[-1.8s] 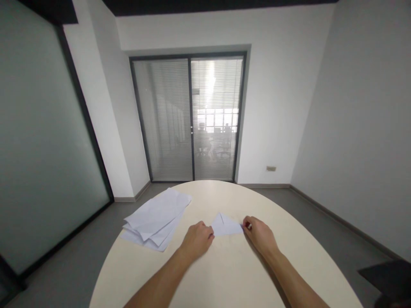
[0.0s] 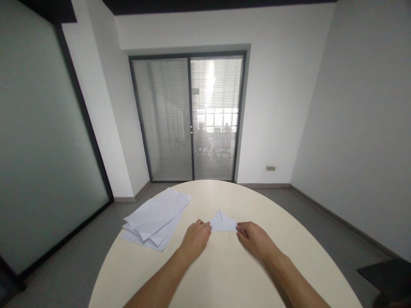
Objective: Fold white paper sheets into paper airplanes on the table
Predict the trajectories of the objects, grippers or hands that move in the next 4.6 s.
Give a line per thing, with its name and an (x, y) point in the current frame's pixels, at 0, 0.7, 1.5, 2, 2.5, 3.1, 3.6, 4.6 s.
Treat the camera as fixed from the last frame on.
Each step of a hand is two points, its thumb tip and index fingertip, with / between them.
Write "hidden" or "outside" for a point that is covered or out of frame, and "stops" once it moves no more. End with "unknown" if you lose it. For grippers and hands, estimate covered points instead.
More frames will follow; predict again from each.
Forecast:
left hand: (209, 231)/(212, 232) (206, 229)/(210, 232) (206, 228)/(211, 229) (206, 227)/(211, 226) (203, 224)/(208, 224) (206, 223)/(209, 221) (213, 224)/(210, 219) (214, 225)/(209, 217)
right hand: (240, 233)/(236, 234) (240, 231)/(236, 219) (242, 226)/(236, 224) (242, 226)/(236, 210) (242, 223)/(236, 213) (240, 221)/(235, 215) (233, 223)/(227, 216) (227, 229)/(228, 209)

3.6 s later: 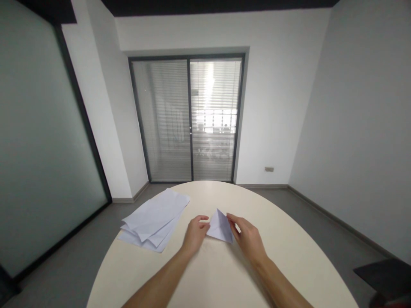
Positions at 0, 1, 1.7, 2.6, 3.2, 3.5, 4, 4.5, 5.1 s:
small folded white paper: (220, 227) (219, 228) (222, 233) (221, 238) (222, 241) (223, 241) (223, 241) (222, 240) (220, 234)
left hand: (212, 224)/(209, 220) (213, 225)/(208, 218) (206, 233)/(211, 227) (222, 250)/(222, 246) (220, 246)/(224, 236) (217, 245)/(222, 241) (217, 246)/(223, 241) (217, 243)/(222, 240) (216, 243)/(219, 233)
right hand: (231, 223)/(226, 217) (226, 229)/(226, 210) (232, 226)/(229, 224) (224, 241)/(216, 231) (222, 256)/(217, 231) (222, 251)/(219, 231) (225, 238)/(222, 227) (226, 237)/(224, 225) unknown

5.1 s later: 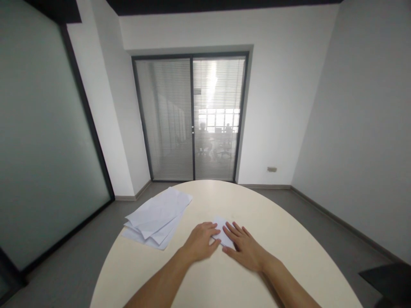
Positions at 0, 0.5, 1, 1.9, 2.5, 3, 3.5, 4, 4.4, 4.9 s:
left hand: (219, 242)/(222, 232) (219, 240)/(221, 232) (219, 242)/(222, 234) (218, 234)/(221, 232) (213, 228)/(215, 228) (211, 232)/(215, 220) (212, 233)/(219, 226) (213, 234)/(222, 232) (216, 236)/(224, 234) (220, 243)/(222, 228)

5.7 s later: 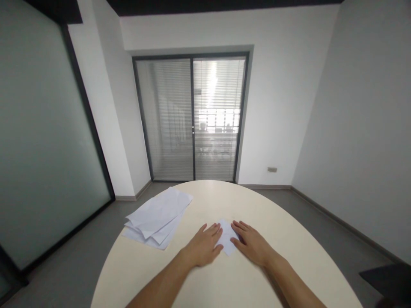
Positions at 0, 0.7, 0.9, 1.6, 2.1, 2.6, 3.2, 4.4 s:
small folded white paper: (226, 236) (226, 235) (226, 235) (226, 234) (227, 234) (226, 235) (227, 225) (225, 237)
left hand: (223, 247)/(225, 231) (223, 246)/(224, 231) (222, 246)/(224, 230) (222, 246)/(224, 230) (223, 250)/(224, 231) (224, 255)/(224, 232) (214, 228)/(218, 228) (210, 229)/(215, 230)
right hand: (232, 239)/(231, 225) (238, 230)/(237, 232) (238, 230)/(235, 231) (237, 229)/(234, 228) (240, 235)/(229, 226) (237, 236)/(229, 230) (240, 224)/(236, 225) (239, 232)/(230, 233)

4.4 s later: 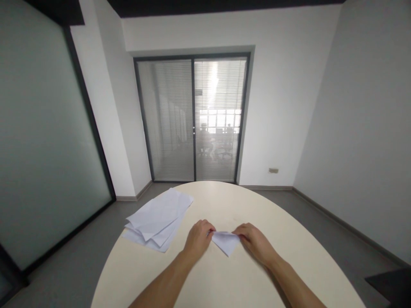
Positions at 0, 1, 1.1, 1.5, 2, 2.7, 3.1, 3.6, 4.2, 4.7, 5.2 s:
left hand: (211, 232)/(216, 233) (212, 237)/(219, 237) (214, 239)/(220, 237) (216, 239)/(221, 238) (215, 236)/(216, 236) (226, 246)/(227, 232) (221, 237)/(219, 235) (218, 237)/(219, 229) (213, 230)/(212, 226) (215, 236)/(219, 231) (215, 236)/(220, 230)
right hand: (240, 235)/(231, 236) (226, 249)/(219, 233) (228, 245)/(220, 232) (229, 240)/(223, 230) (228, 242)/(230, 225) (229, 243)/(228, 226) (229, 243)/(230, 226) (229, 243)/(230, 226) (228, 242)/(229, 227) (229, 243)/(229, 227) (230, 240)/(226, 225)

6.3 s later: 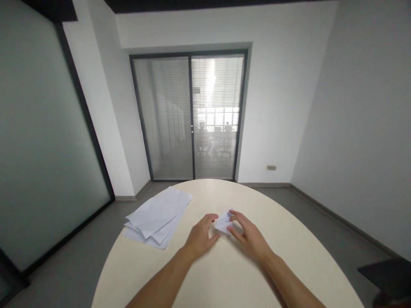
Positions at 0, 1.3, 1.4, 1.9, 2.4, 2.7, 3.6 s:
small folded white paper: (224, 223) (223, 228) (223, 229) (224, 236) (224, 236) (223, 233) (221, 233)
left hand: (217, 235)/(220, 219) (214, 223)/(216, 222) (216, 223)/(215, 223) (222, 228)/(224, 229) (222, 228)/(224, 229) (218, 224)/(220, 225) (221, 241)/(222, 225)
right hand: (231, 228)/(229, 224) (229, 226)/(226, 223) (228, 227)/(224, 224) (226, 226)/(222, 228) (226, 224)/(222, 226) (225, 225)/(221, 223) (224, 237)/(219, 222)

